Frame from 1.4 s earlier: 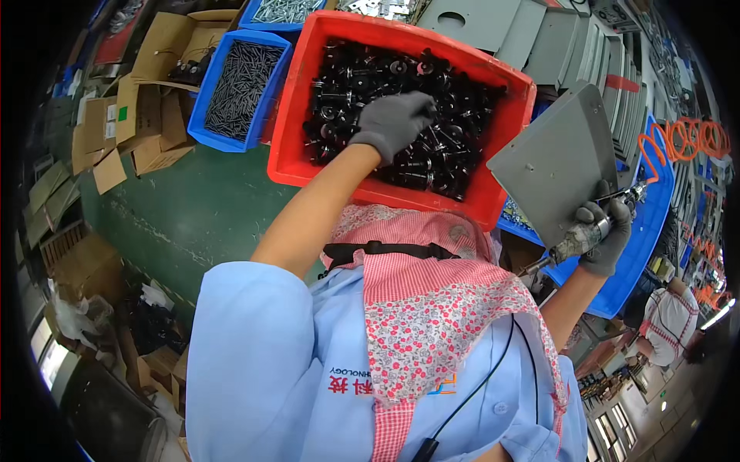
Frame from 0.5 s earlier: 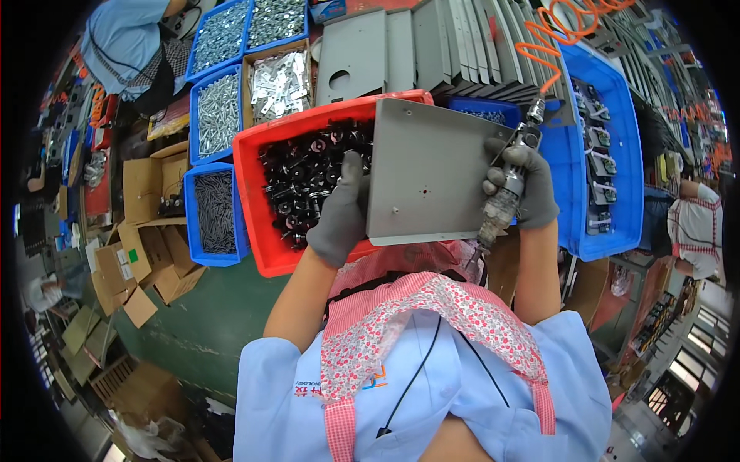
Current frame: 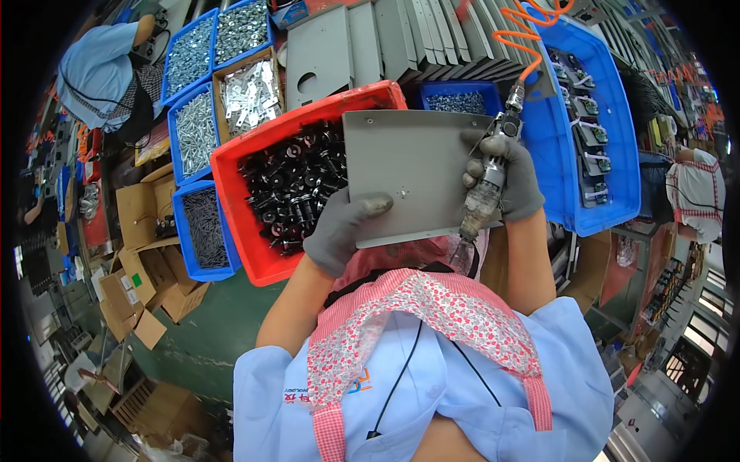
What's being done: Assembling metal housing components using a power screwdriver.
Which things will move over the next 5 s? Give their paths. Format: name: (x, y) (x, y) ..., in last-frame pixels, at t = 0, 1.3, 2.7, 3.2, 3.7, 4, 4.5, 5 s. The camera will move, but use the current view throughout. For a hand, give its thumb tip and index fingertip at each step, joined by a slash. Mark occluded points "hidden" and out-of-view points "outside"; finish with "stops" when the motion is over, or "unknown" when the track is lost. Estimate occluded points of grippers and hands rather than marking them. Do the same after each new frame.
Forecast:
pneumatic screwdriver with orange hose: (489, 182) (522, 146) (613, 265) (597, 275) (561, 223) (562, 219) (545, 211) (473, 169)
grey metal panel with round hole: (422, 177) (368, 166) (489, 181) hidden hidden hidden hidden hidden
grey metal panel with round hole: (318, 58) (318, 58) (318, 58) (318, 58) (318, 58) (317, 54) (293, 17) (366, 98)
left hand: (385, 199)/(392, 183) (355, 209)/(345, 188) (459, 226)/(460, 200) (555, 261)/(557, 252) (345, 78)/(326, 71) (364, 80)/(324, 61) (315, 47)/(297, 33) (418, 229)/(403, 122)
right hand: (490, 145)/(468, 138) (542, 135)/(520, 95) (589, 289)/(586, 264) (591, 277)/(589, 245) (556, 213)/(550, 195) (554, 212)/(549, 194) (544, 196)/(537, 177) (477, 137)/(439, 121)

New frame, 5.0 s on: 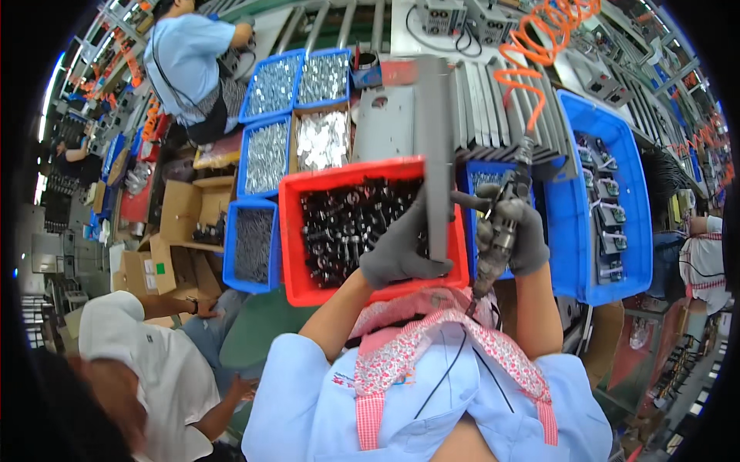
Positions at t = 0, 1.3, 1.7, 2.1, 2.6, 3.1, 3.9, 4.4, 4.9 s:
pneumatic screwdriver with orange hose: (503, 231) (535, 265) (515, 264) (517, 269) (514, 268) (588, 228) (540, 215) (543, 221) (533, 220)
grey metal panel with round hole: (435, 162) (481, 237) (455, 240) (466, 250) (467, 256) (392, 178) (401, 210) (406, 215) (408, 217)
left hand: (454, 269)/(456, 185) (375, 220)/(382, 215) (389, 219)/(423, 222) (421, 257)/(432, 249) (428, 266)/(434, 254) (342, 248)/(348, 228) (356, 262)/(362, 247) (363, 255)/(366, 241) (372, 255)/(374, 237)
right hand: (509, 205)/(482, 191) (527, 263)/(519, 246) (503, 266)/(498, 252) (506, 270)/(500, 256) (504, 269)/(501, 257) (588, 214)/(589, 207) (527, 204)/(535, 200) (534, 210)/(543, 205) (518, 212)/(528, 205)

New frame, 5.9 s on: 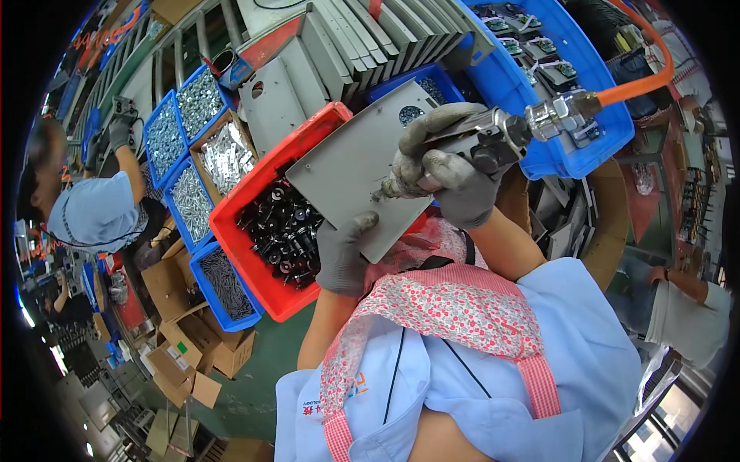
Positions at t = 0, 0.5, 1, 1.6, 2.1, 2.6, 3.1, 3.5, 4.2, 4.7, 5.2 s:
pneumatic screwdriver with orange hose: (462, 152) (496, 169) (537, 243) (541, 191) (498, 163) (469, 145) (468, 132) (450, 142) (499, 155) (473, 156) (462, 160)
grey metal panel with round hole: (370, 164) (393, 173) (540, 207) hidden hidden hidden hidden hidden hidden hidden hidden
grey metal panel with round hole: (273, 106) (273, 106) (273, 106) (273, 106) (267, 106) (265, 102) (305, 130) (350, 157) (423, 134) (387, 153) (380, 161)
left hand: (370, 217)/(365, 200) (389, 221)/(385, 203) (491, 223)/(490, 207) (401, 134)/(403, 127) (317, 110)/(299, 113) (297, 101)/(291, 97) (325, 181)/(322, 178) (380, 232)/(372, 207) (340, 198)/(332, 184) (298, 160)/(292, 171) (297, 194)/(294, 184)
right hand: (432, 161)/(421, 123) (452, 178)/(454, 154) (497, 287)/(501, 239) (523, 197)/(520, 172) (482, 162)/(481, 145) (455, 149)/(451, 129) (455, 135)/(446, 118) (436, 143)/(428, 133) (491, 139)/(476, 129) (463, 149)/(451, 136) (454, 151)/(443, 140)

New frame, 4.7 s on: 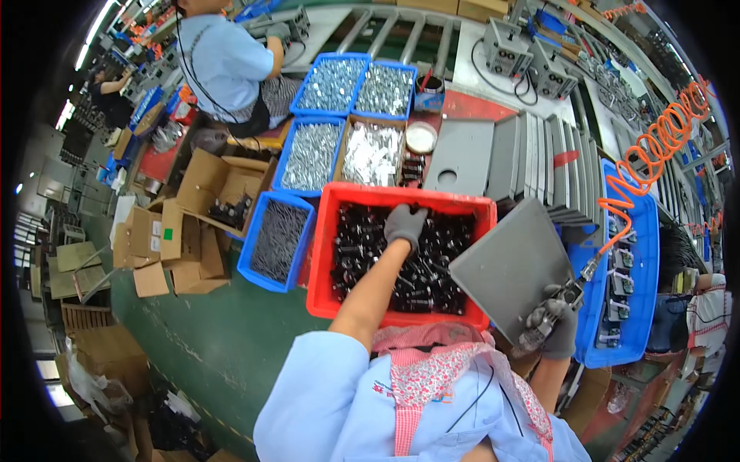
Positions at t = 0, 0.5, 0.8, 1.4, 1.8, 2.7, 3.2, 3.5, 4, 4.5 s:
pneumatic screwdriver with orange hose: (554, 312) (545, 309) (540, 294) (539, 308) (538, 313) (548, 301) (597, 294) (584, 282) (561, 262) (553, 261)
grey metal panel with round hole: (515, 271) (505, 272) (487, 273) (491, 293) (487, 298) (493, 288) (463, 237) (453, 227) (455, 238) (448, 249)
left hand: (425, 210)/(410, 211) (417, 237)/(417, 227) (439, 258)/(452, 260) (462, 291)/(465, 285) (458, 306)/(464, 293) (471, 301)/(475, 290) (418, 274)/(424, 259) (400, 276)/(410, 262) (425, 281)/(427, 259) (429, 279)/(427, 257)
right hand: (553, 304)/(550, 290) (546, 301)/(543, 289) (534, 293)/(536, 279) (532, 301)/(531, 291) (531, 305)/(529, 296) (545, 290)/(543, 280) (611, 280)/(608, 271) (583, 268)/(587, 265) (549, 252)/(557, 247) (547, 253)/(557, 247)

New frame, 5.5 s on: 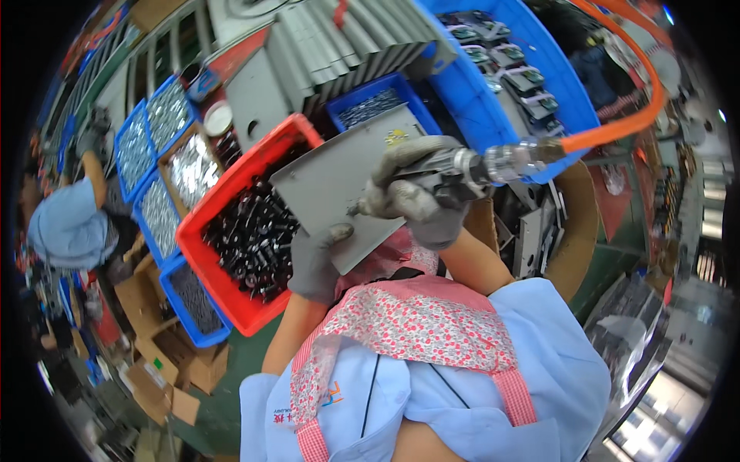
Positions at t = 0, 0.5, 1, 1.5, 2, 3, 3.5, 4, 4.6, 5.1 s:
pneumatic screwdriver with orange hose: (428, 182) (473, 226) (375, 152) (284, 172) (215, 194) (433, 157) (392, 147) (419, 156) (425, 166) (395, 170)
grey metal panel with round hole: (345, 185) (505, 201) (555, 232) (555, 232) hidden hidden hidden hidden hidden hidden
grey metal panel with round hole: (257, 102) (257, 102) (257, 102) (257, 102) (257, 102) (253, 94) (312, 57) (369, 92) (348, 152) (325, 174)
left hand: (344, 230)/(340, 210) (458, 213)/(459, 181) (471, 215)/(470, 207) (357, 173)/(365, 169) (296, 166)/(316, 160) (289, 109)/(252, 104) (339, 193)/(282, 123) (293, 180)/(289, 174) (270, 184)/(275, 179) (304, 208)/(290, 179)
right hand: (385, 190)/(384, 173) (433, 271)/(432, 236) (343, 185)/(340, 151) (138, 202)/(131, 171) (179, 197)/(179, 181) (424, 143)/(420, 132) (388, 116)/(371, 109) (403, 136)/(400, 129) (407, 158)/(405, 146) (373, 167)/(371, 156)

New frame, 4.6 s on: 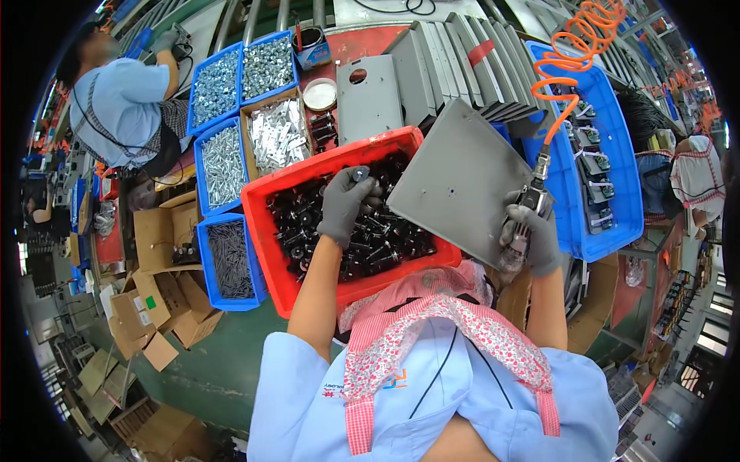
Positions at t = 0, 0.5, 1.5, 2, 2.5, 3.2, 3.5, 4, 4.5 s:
pneumatic screwdriver with orange hose: (523, 222) (502, 217) (518, 218) (525, 211) (560, 195) (534, 157) (519, 157) (504, 162) (601, 206)
grey metal panel with round hole: (465, 185) (445, 196) (483, 214) (486, 201) (465, 188) (418, 159) (416, 158) (410, 163) (453, 146)
left hand: (367, 180)/(371, 177) (399, 216)/(401, 186) (425, 241)/(429, 221) (434, 240)/(436, 218) (400, 238)/(399, 214) (353, 240)/(359, 226) (356, 236)/(363, 224) (380, 223)/(377, 202) (417, 192)/(409, 169)
right hand: (513, 210)/(511, 198) (488, 208)/(484, 196) (498, 218)/(506, 211) (507, 202)/(515, 199) (559, 173)/(551, 166) (521, 147)/(530, 139) (505, 151)/(513, 141) (498, 157)/(506, 149) (650, 218)/(656, 189)

